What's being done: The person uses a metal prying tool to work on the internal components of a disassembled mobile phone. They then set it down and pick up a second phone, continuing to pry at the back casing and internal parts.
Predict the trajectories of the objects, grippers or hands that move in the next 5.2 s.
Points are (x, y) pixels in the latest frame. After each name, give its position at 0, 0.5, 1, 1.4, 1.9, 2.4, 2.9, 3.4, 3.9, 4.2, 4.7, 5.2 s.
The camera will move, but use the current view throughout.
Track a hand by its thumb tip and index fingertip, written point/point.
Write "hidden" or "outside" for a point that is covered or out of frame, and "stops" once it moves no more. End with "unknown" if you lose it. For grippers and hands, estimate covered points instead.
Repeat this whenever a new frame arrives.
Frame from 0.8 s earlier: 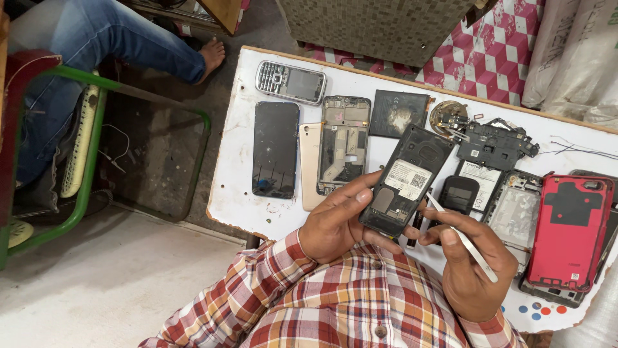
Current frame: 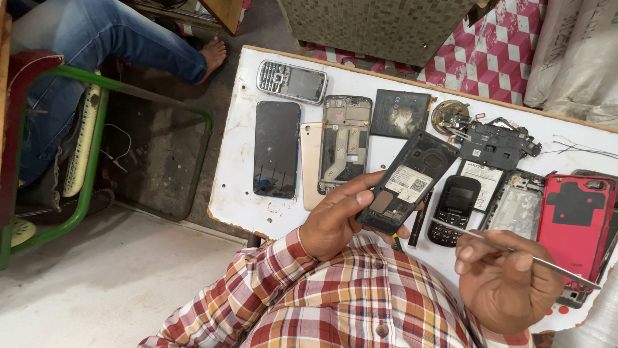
black backless phone with white label: (408, 183) (420, 205) (421, 218) (413, 209) (409, 192) (408, 205) (460, 210) (396, 212) (246, 136) (253, 136) stops
metal prying tool: (517, 253) (477, 242) (469, 234) (454, 276) (477, 284) (500, 262) (520, 243) (445, 237) (444, 239) (445, 240) (443, 240) (432, 242)
left hand: (367, 192)/(397, 173) (377, 203)/(408, 198) (386, 216)/(409, 209) (372, 203)/(399, 201) (368, 197)/(399, 182) (398, 250)/(416, 202) (363, 203)/(368, 187) (360, 217)/(373, 199) (231, 138)/(228, 126) (249, 147)/(228, 123) (288, 147)/(263, 116) (310, 185)/(287, 156)
right hand: (517, 258)/(487, 239) (483, 243)/(457, 235) (460, 233)/(444, 239) (439, 267)/(438, 250) (473, 275)/(464, 254) (449, 238)/(446, 215) (466, 236)/(476, 219) (403, 243)/(409, 223) (406, 242)/(406, 222) (407, 243)/(406, 224) (416, 241)/(410, 228) (408, 245)/(401, 229)

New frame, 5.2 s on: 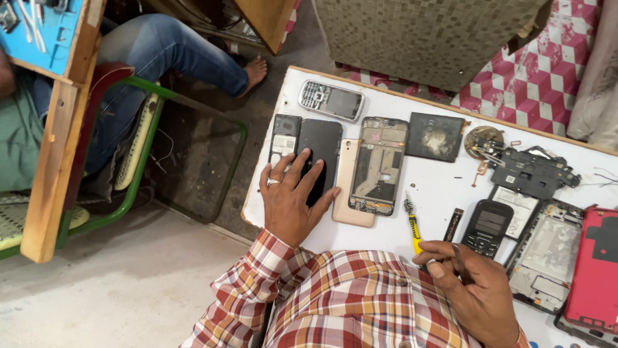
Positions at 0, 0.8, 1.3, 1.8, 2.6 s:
metal prying tool: (460, 263) (479, 275) hidden hidden hidden
black Samsung keypad phone: (486, 231) (486, 231) (486, 231) (482, 229) (383, 197)
stripped smartphone frame: (379, 165) (379, 165) (364, 159) (369, 158) (376, 150)
gold phone back: (347, 183) (347, 183) (366, 198) (387, 215) hidden
left hand: (339, 194)/(320, 164) (380, 231)/(360, 170) (385, 201)/(375, 164) (405, 230)/(401, 194) (393, 188)/(383, 143)
right hand: (434, 263)/(428, 247) (450, 270)/(444, 253) (501, 264)/(536, 256) (461, 251)/(489, 216) (535, 260)/(559, 250)

